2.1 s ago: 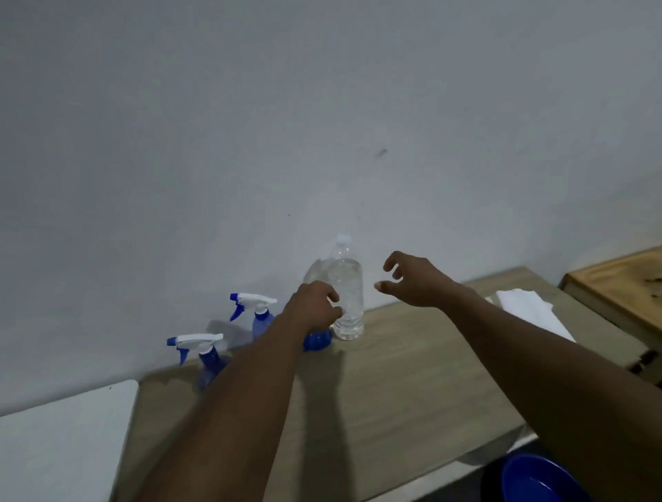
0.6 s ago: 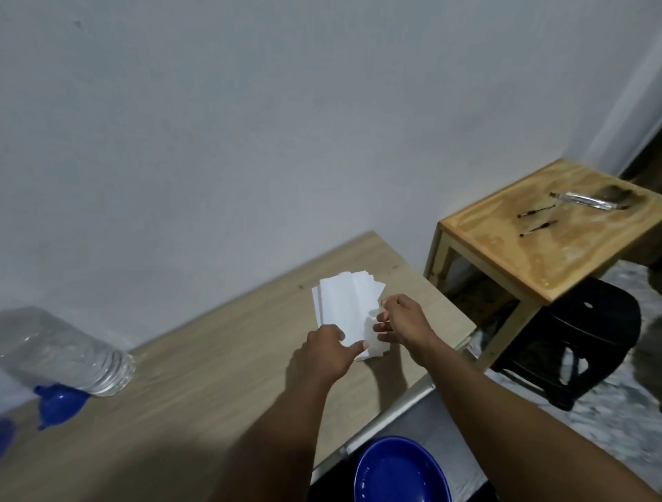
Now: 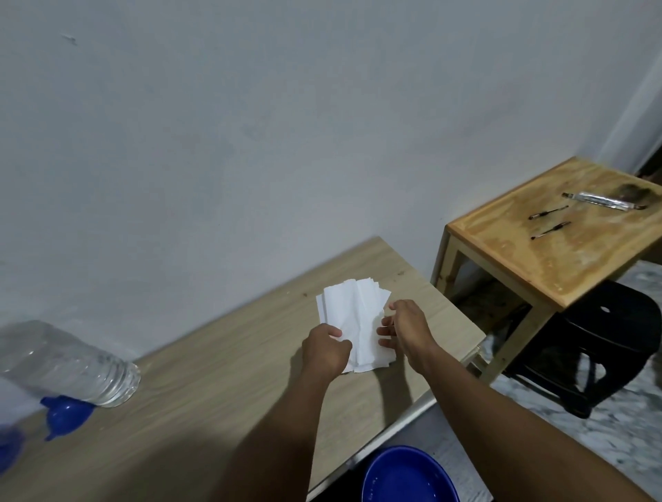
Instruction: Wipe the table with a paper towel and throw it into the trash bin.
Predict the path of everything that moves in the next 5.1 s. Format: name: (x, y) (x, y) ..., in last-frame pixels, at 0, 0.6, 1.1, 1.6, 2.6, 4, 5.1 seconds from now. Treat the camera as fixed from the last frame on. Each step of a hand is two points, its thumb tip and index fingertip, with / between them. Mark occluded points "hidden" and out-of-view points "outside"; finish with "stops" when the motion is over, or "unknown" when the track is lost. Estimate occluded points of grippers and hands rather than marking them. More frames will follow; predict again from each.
white paper towel sheet: (344, 321) (332, 353) (305, 364) (255, 388) outside outside outside
left hand: (345, 344)/(342, 336) (305, 345)/(328, 335) (289, 332)/(303, 334) (237, 370)/(237, 347) outside outside outside
right hand: (395, 308)/(387, 309) (376, 303)/(364, 313) (355, 309)/(355, 324) (288, 354)/(285, 352) outside outside outside

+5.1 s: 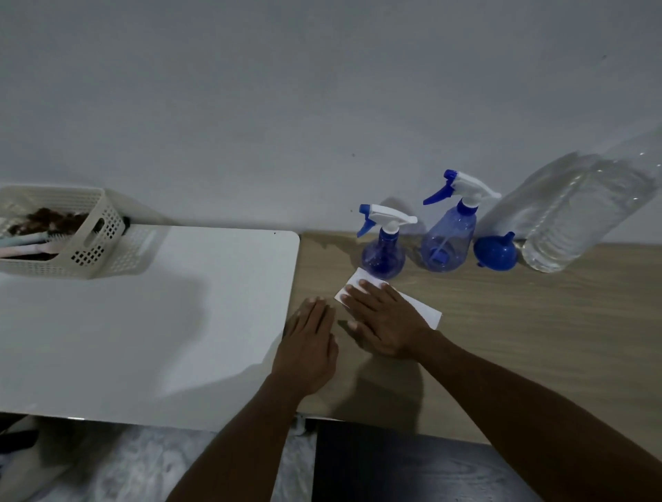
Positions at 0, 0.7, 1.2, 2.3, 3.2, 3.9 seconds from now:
white paper towel sheet: (391, 300) (453, 303) (543, 301) (425, 313) (422, 366) outside
left hand: (330, 338)/(327, 315) (417, 341)/(404, 312) (511, 357)/(488, 329) (303, 362)/(306, 366) (358, 412)/(358, 428) (600, 482)/(577, 497)
right hand: (354, 321)/(347, 294) (448, 314)/(450, 284) (525, 305)/(528, 277) (375, 324)/(412, 308) (406, 415)/(406, 362) outside

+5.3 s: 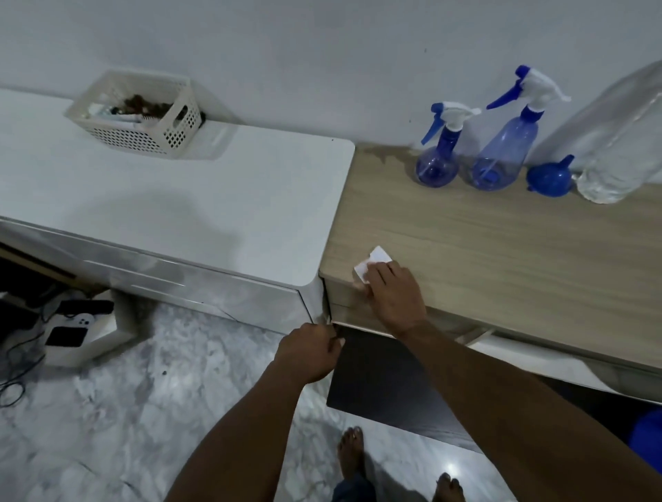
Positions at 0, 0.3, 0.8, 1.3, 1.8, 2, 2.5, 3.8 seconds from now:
white paper towel sheet: (373, 264) (430, 272) outside outside outside outside outside outside
left hand: (341, 336)/(332, 341) (359, 317)/(349, 322) (596, 285)/(569, 280) outside outside outside outside outside
right hand: (364, 277)/(371, 273) (432, 255)/(434, 278) outside outside outside outside outside outside

